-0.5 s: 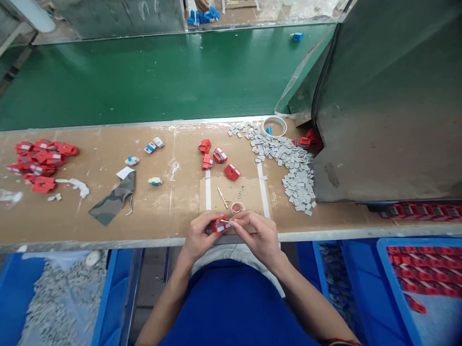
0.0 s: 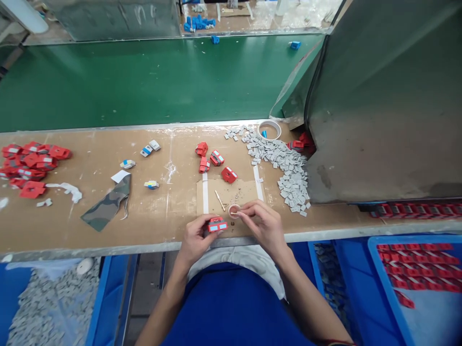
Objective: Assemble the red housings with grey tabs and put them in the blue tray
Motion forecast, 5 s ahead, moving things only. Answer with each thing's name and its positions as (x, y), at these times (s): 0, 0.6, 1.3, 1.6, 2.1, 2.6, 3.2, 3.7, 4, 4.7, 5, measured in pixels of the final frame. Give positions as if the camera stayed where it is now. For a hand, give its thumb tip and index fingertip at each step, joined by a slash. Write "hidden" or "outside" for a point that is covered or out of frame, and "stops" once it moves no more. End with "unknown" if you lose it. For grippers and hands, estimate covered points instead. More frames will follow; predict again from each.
red plastic housing: (217, 225) (215, 224) (215, 225) (215, 226) (217, 228) (220, 237) (221, 236) (223, 238) (221, 240) stops
small grey tab: hidden hidden hidden (269, 169) (273, 183) (225, 230) (225, 230) (227, 233) (226, 235) stops
left hand: (221, 229)/(219, 221) (221, 228)/(218, 221) (220, 228)/(218, 221) (220, 229)/(219, 221) (219, 230)/(219, 213) (220, 237)/(224, 225) (222, 237)/(226, 227) (224, 240)/(228, 230) stops
right hand: (239, 212)/(240, 220) (273, 165)/(274, 163) (270, 175)/(270, 175) (270, 174)/(264, 173) (274, 184)/(272, 188) (224, 228)/(227, 233) (228, 230)/(233, 240) (231, 233)/(231, 241) (230, 233)/(230, 239) (230, 232)/(231, 239) (233, 234)/(235, 245)

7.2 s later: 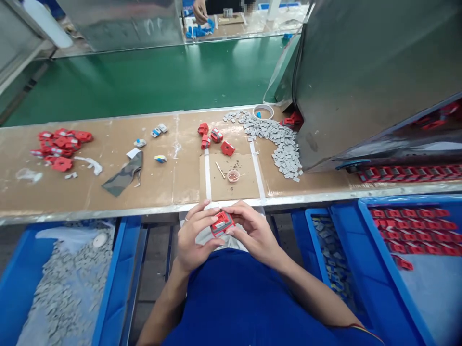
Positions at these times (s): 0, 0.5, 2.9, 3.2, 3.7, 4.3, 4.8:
red plastic housing: (222, 224) (224, 242) hidden hidden hidden hidden hidden
red plastic housing: (206, 142) (206, 142) (206, 142) (206, 142) (203, 141) (201, 172) (218, 189)
white, blue and yellow toy shell: (160, 159) (160, 159) hidden (151, 163) (145, 151) stops
left hand: (225, 241)/(221, 221) (216, 247)/(219, 246) unknown
right hand: (226, 230)/(220, 212) (223, 252)/(213, 239) (367, 179)/(365, 182) (304, 186)/(303, 189) (289, 182)/(288, 185) (242, 176)/(238, 172) (239, 167)/(241, 173)

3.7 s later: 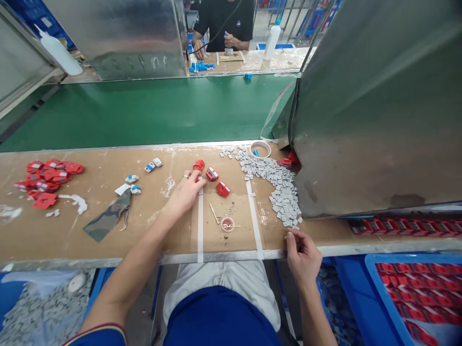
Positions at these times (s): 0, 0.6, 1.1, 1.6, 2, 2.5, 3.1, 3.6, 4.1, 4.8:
red plastic housing: (198, 179) (193, 221) (210, 242) (212, 243) (212, 243) (212, 244) (211, 241) (210, 241) (210, 243) (210, 245)
thin wooden applicator stick: (232, 225) (233, 226) (232, 220) (233, 230) (221, 237) (221, 237) (232, 226) stops
small grey tab: hidden hidden hidden hidden hidden hidden hidden (248, 178) (260, 190) (246, 226)
left hand: (196, 185)/(207, 186) (197, 225)/(191, 217) (212, 249)/(213, 235) (211, 245)/(215, 235) (212, 246)/(216, 236) (212, 246)/(216, 236) (211, 246)/(214, 235) (211, 245)/(214, 235) (210, 247)/(214, 233) (208, 249)/(215, 230)
right hand: (288, 233)/(287, 232) (237, 227)/(233, 221) (234, 220)/(236, 226) (241, 226)/(242, 233) (225, 235)/(228, 243) (224, 236)/(227, 245) (236, 227)/(235, 230) (252, 184)/(248, 184) (261, 192)/(257, 194) (258, 224)/(256, 224)

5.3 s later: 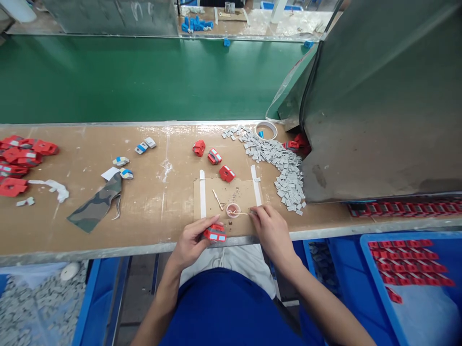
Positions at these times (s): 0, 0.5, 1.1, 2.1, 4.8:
red plastic housing: (215, 234) (215, 236) (217, 239) (208, 219) hidden
small grey tab: (250, 211) (253, 210) (224, 235) hidden hidden
left hand: (213, 237)/(219, 217) (215, 239)/(218, 225) (219, 242)/(221, 227) (210, 226)/(207, 213) unknown
right hand: (252, 211)/(249, 213) (258, 214)/(252, 214) (224, 233)/(224, 238) (221, 283)/(221, 292) unknown

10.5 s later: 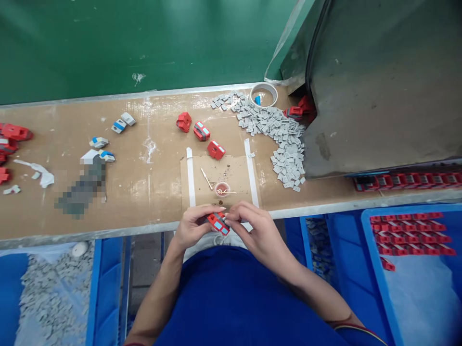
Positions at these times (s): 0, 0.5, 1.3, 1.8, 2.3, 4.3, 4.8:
red plastic housing: (219, 223) (221, 221) (222, 233) (225, 232) (236, 246) (341, 203) (370, 182)
small grey tab: (224, 217) (226, 216) (226, 229) hidden hidden hidden hidden
left hand: (221, 224)/(225, 211) (221, 222)/(227, 210) (224, 234)/(231, 227) (224, 235)/(226, 227) (226, 253)/(232, 251) (200, 227)/(202, 211) unknown
right hand: (227, 218)/(231, 230) (231, 223)/(224, 229) (223, 235)/(235, 235) (229, 235)/(227, 217) (233, 260)/(233, 237) (346, 210)/(337, 215) (367, 181)/(360, 180)

